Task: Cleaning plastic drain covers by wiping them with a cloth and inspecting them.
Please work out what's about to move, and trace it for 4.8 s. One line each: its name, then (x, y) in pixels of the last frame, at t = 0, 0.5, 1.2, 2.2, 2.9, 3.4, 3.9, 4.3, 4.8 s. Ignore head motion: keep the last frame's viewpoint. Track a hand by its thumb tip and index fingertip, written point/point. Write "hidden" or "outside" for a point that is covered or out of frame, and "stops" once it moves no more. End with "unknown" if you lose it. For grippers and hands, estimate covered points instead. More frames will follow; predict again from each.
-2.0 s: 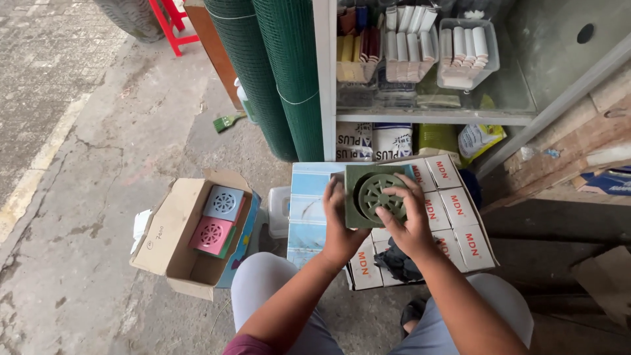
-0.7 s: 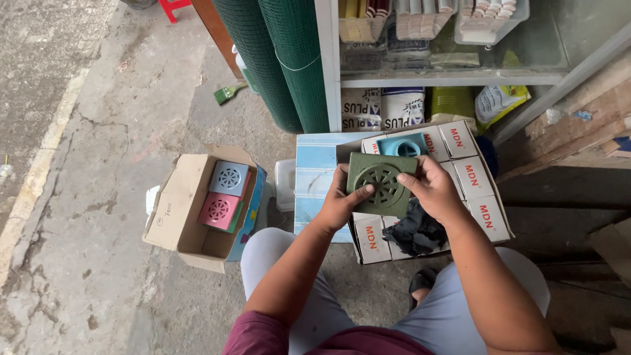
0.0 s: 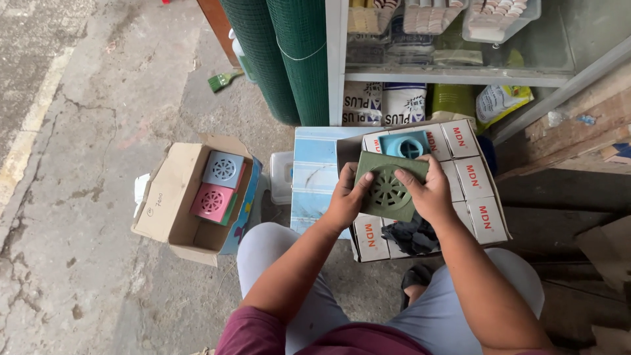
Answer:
olive green square drain cover: (389, 186) (373, 166) (380, 173) (340, 165) (187, 243) (196, 237) (203, 239) (202, 240) (201, 244)
dark grey cloth: (412, 235) (412, 235) (412, 235) (412, 235) (412, 235) (412, 235) (412, 235) (412, 235) (404, 212)
left hand: (371, 174)/(368, 173) (365, 167)/(353, 155) (374, 171)/(360, 161) (337, 167)/(334, 152) (180, 241)/(180, 250) (182, 242)/(165, 246) (199, 255)/(193, 242) (217, 251)/(212, 251) (228, 244)/(221, 235)
right hand: (395, 171)/(410, 169) (390, 179)/(391, 178) (397, 171)/(405, 174) (412, 193)/(406, 183) (379, 205)/(383, 193) (373, 212)/(373, 199) (367, 214)/(369, 201) (377, 214)/(376, 199) (406, 210)/(402, 196)

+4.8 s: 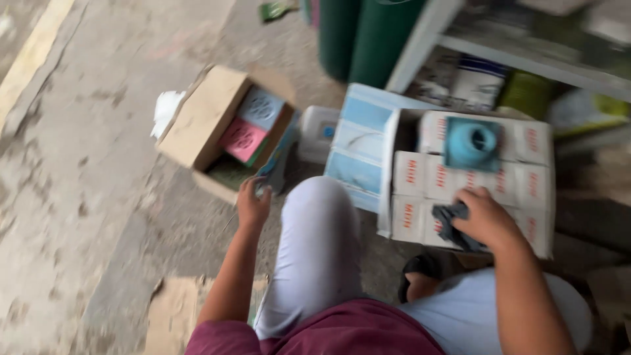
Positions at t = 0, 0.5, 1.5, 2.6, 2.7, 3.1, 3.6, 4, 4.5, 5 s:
teal square drain base: (472, 144) (472, 144) (483, 190) (532, 183) (533, 185) (517, 179) (535, 183) stops
teal round drain grate: hidden hidden hidden (459, 187) (458, 186) (463, 176) (450, 157) (461, 177) (452, 167) (447, 181)
dark grey cloth: (455, 225) (497, 234) (489, 237) (489, 237) (489, 237) (489, 237) (490, 244) (511, 215) (500, 203) (504, 184)
left hand: (268, 189)/(264, 178) (422, 199)/(424, 184) (451, 198)/(451, 195) (448, 211)/(460, 165) (450, 211)/(459, 163) (460, 205)/(444, 142) (425, 159)/(438, 135) (452, 204)/(440, 151) (429, 145)/(464, 156) (438, 161)/(464, 164)
right hand: (457, 223)/(457, 207) (494, 215)/(488, 206) (453, 220)/(483, 180) (533, 178)/(523, 176) (532, 179)/(519, 181) (513, 175)/(502, 179) (480, 248)/(508, 230) (503, 217)/(525, 200) (495, 196)/(513, 178) (484, 195)/(500, 195)

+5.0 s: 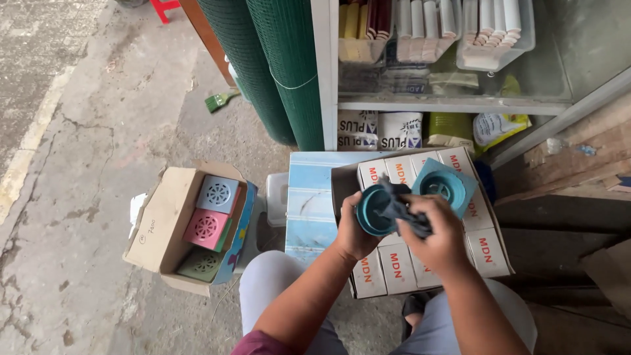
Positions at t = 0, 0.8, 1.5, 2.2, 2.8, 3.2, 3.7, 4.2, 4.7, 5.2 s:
teal round drain grate: (376, 210) (379, 214) (382, 211) (381, 214) (375, 209) (377, 214) (370, 209) (364, 200) (365, 206) (377, 221)
dark grey cloth: (404, 208) (432, 208) (400, 237) (434, 217) (382, 216) (452, 216) (434, 220) (380, 220) (447, 204) (436, 210)
left hand: (360, 195)/(384, 189) (360, 186)/(396, 187) (375, 203)/(388, 184) (364, 200)/(388, 182) (365, 195)/(381, 180) (358, 190)/(391, 182) (353, 198)/(383, 174) (369, 203)/(365, 173) (349, 192)/(373, 172) (362, 198)/(391, 181)
right hand: (402, 218)/(412, 215) (437, 215)/(440, 206) (398, 232)/(400, 212) (427, 210)/(434, 198) (380, 226)/(383, 227) (471, 201)/(489, 193) (434, 208)/(444, 200) (379, 226)/(379, 215) (463, 185)/(462, 177) (460, 183)/(456, 182)

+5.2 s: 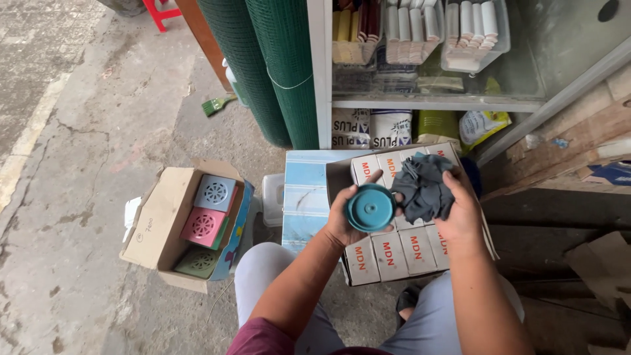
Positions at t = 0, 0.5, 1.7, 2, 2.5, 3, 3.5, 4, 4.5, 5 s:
teal round drain grate: (371, 208) (351, 195) (367, 203) (358, 192) (366, 200) (370, 202) (370, 197) (371, 201) (371, 200) (370, 194)
dark grey cloth: (424, 188) (389, 181) (397, 202) (372, 193) (410, 201) (396, 216) (381, 214) (399, 218) (395, 199) (379, 232)
left hand: (356, 185)/(383, 171) (330, 175)/(369, 171) (357, 187)/(372, 176) (358, 190)/(357, 170) (355, 187)/(375, 171) (359, 189)/(374, 174) (370, 192)/(376, 176) (361, 190)/(373, 174) (363, 190)/(371, 176) (370, 195)/(369, 174)
right hand: (446, 168)/(443, 166) (392, 207)/(404, 172) (404, 195)/(403, 189) (376, 208)/(378, 203) (426, 187)/(421, 178) (390, 202)/(384, 195) (378, 205)/(384, 205) (409, 189)/(421, 187) (375, 202)/(379, 200) (379, 209)/(390, 193)

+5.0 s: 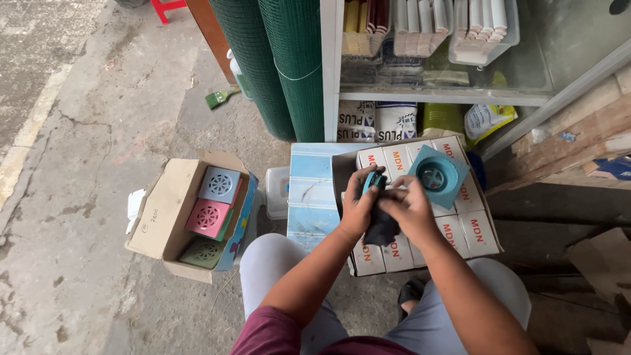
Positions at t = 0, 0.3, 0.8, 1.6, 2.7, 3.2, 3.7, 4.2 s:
teal round drain grate: (373, 185) (371, 191) (363, 187) (373, 197) (365, 199) (366, 204) (363, 203) (358, 198)
dark grey cloth: (382, 224) (401, 208) (373, 199) (416, 200) (401, 192) (409, 199) (384, 195) (398, 218)
left hand: (373, 187)/(372, 166) (361, 180)/(374, 164) (358, 175)/(364, 160) (357, 177)/(382, 167) (349, 171)/(378, 175) (343, 175)/(380, 176) (365, 196)/(368, 179) (339, 182)/(360, 169)
right hand: (382, 201)/(393, 185) (406, 184)/(426, 180) (377, 198)/(372, 191) (435, 178)/(452, 184) (423, 185)/(426, 190) (433, 179)/(452, 181) (382, 191)/(391, 181) (400, 204)/(409, 186)

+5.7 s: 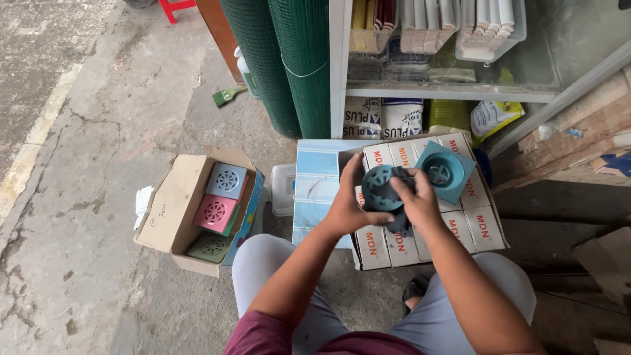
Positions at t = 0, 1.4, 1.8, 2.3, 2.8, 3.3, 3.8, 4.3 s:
teal round drain grate: (383, 188) hidden hidden (379, 198) (375, 189) (369, 188) (381, 199) (370, 204)
dark grey cloth: (400, 212) (375, 190) (373, 195) (419, 178) (369, 200) (408, 189) (401, 179) (372, 192)
left hand: (388, 218)/(355, 155) (359, 168)/(382, 168) (358, 174)/(380, 174) (358, 173)/(393, 172) (359, 169)/(383, 172) (348, 165)/(377, 163) (365, 175)/(388, 181) (362, 176)/(380, 181)
right hand: (392, 180)/(400, 175) (361, 203)/(353, 185) (357, 203)/(355, 188) (413, 167)/(420, 160) (364, 208)/(362, 202) (403, 189)/(403, 181) (393, 174)/(397, 170) (366, 198)/(372, 197)

